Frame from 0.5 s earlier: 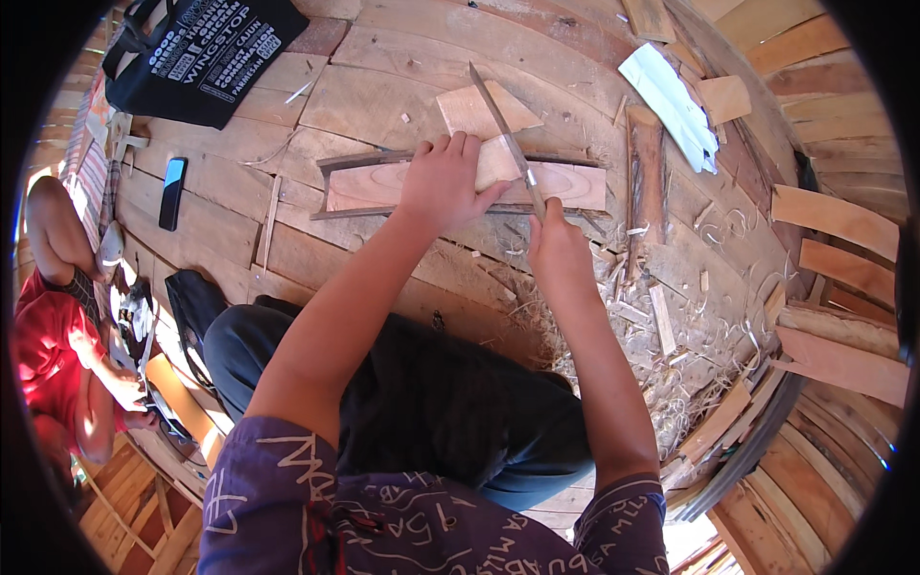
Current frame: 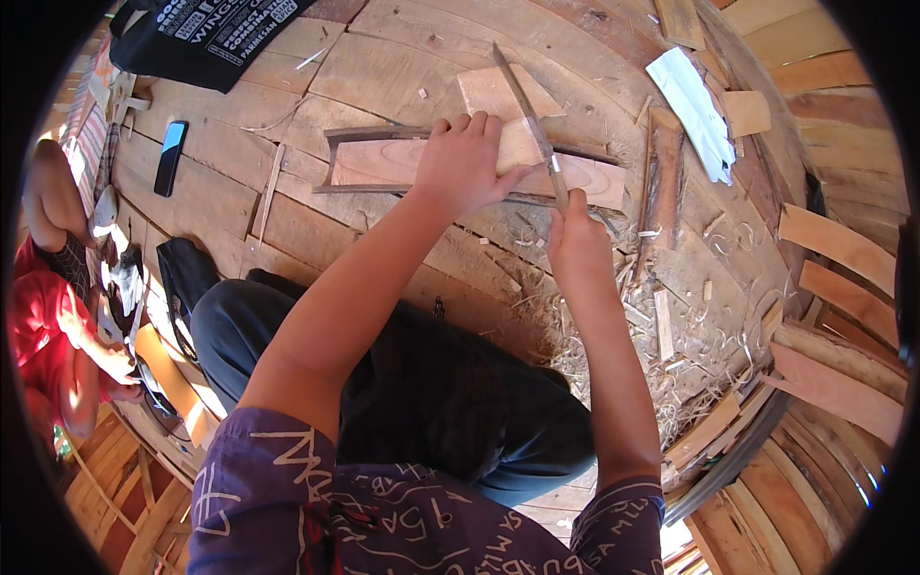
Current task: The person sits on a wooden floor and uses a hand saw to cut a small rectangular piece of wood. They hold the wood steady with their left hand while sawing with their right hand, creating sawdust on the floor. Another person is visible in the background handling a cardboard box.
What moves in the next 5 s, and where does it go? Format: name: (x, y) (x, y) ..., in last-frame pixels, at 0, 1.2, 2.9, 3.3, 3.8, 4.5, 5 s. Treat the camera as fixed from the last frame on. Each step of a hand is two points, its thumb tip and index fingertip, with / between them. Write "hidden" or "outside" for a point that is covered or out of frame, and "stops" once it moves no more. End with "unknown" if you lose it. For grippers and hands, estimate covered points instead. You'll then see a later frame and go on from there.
right hand: (555, 213)/(569, 207) (562, 220)/(576, 208) (572, 228)/(582, 213) (578, 232)/(588, 215) (572, 217)/(583, 208) (580, 240)/(590, 219) (591, 272)/(602, 250)

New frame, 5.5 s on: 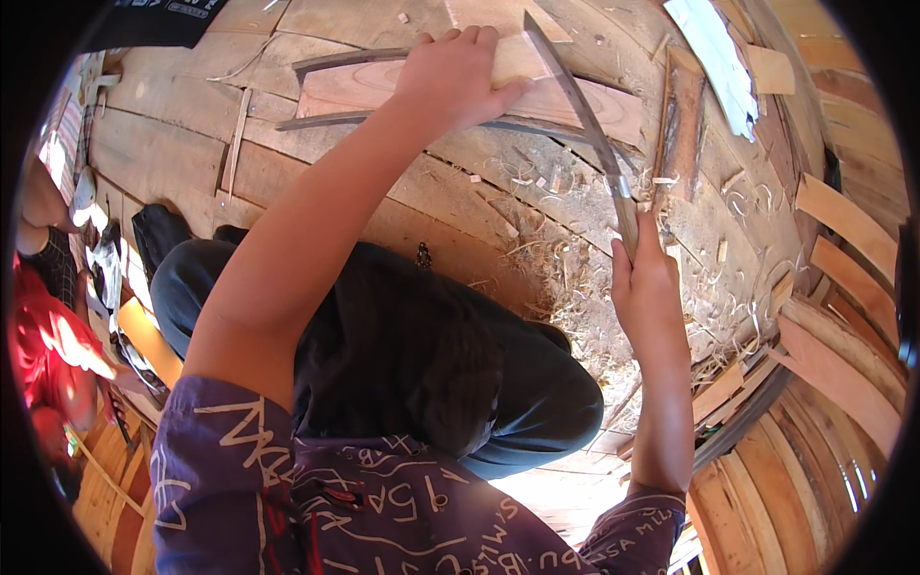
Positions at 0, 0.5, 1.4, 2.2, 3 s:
left hand: (523, 81)/(482, 42) (521, 82)/(483, 45) (528, 92)/(494, 48) (531, 96)/(500, 50) (527, 82)/(489, 44)
right hand: (614, 237)/(627, 219) (617, 227)/(628, 207) (599, 175)/(611, 155) (589, 175)/(602, 150) (616, 236)/(629, 216)

